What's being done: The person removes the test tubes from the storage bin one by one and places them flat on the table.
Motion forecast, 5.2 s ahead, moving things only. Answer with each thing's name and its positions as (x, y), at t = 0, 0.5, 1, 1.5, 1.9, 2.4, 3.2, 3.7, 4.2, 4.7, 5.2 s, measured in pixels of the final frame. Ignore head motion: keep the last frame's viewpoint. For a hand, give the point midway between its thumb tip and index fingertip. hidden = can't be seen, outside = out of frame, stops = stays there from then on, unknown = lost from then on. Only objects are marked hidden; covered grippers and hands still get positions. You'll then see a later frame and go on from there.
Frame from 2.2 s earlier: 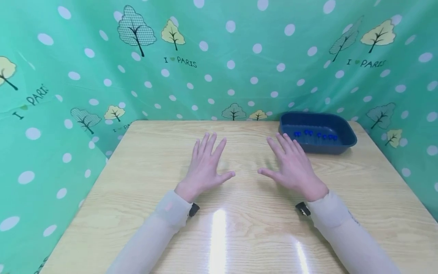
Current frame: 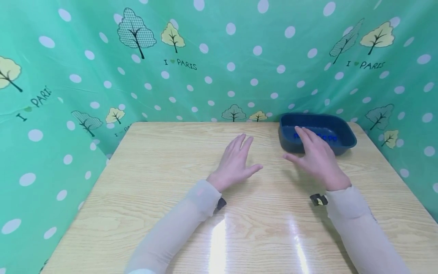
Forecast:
left hand: (255, 152) (261, 150) (268, 148) (274, 144) (277, 143) (282, 143) (284, 140) (285, 137) (287, 135) stops
right hand: (289, 141) (296, 140) (300, 139) (312, 138) (317, 137) (325, 136) (339, 134) (341, 133) (344, 133) (349, 134) (347, 136)

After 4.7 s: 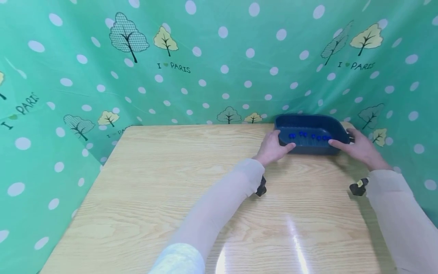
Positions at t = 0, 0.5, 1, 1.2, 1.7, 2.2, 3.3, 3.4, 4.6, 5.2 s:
dark blue plastic storage bin: (312, 135) (312, 134) (312, 134) (312, 134) (312, 134) (312, 135) (309, 134) (309, 135) (304, 136) (302, 135)
left hand: (286, 136) (284, 136) (282, 136) (283, 135) (283, 135) (283, 136) (279, 136) (279, 136) (274, 137) (273, 138)

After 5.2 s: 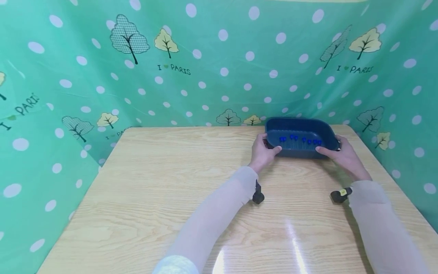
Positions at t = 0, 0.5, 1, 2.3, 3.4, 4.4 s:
dark blue plastic storage bin: (302, 138) (299, 138) (297, 138) (293, 138) (289, 139) (286, 139)
left hand: (272, 140) (270, 141) (268, 141) (264, 142) (260, 143) (256, 143)

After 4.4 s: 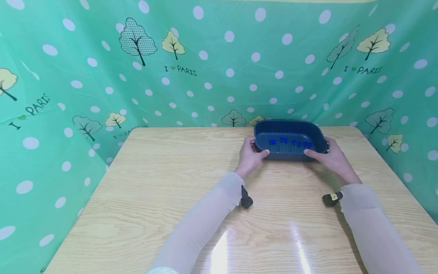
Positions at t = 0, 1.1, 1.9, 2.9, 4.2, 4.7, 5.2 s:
dark blue plastic storage bin: (291, 140) (287, 141) (284, 141) (281, 141) (278, 141) (276, 142) (273, 143)
left hand: (260, 144) (256, 145) (253, 145) (251, 146) (247, 146) (244, 147) (241, 148)

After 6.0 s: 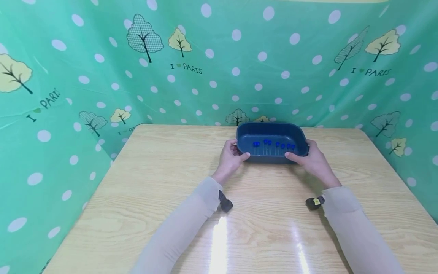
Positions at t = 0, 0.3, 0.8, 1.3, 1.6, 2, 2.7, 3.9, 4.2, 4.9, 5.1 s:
dark blue plastic storage bin: (272, 142) (271, 143) (268, 143) (266, 143) (265, 144) (264, 144) (261, 144) (257, 145) (256, 145) (253, 146) (253, 146)
left hand: (241, 147) (239, 147) (236, 147) (234, 148) (234, 148) (232, 148) (229, 149) (225, 149) (224, 150) (221, 151) (220, 151)

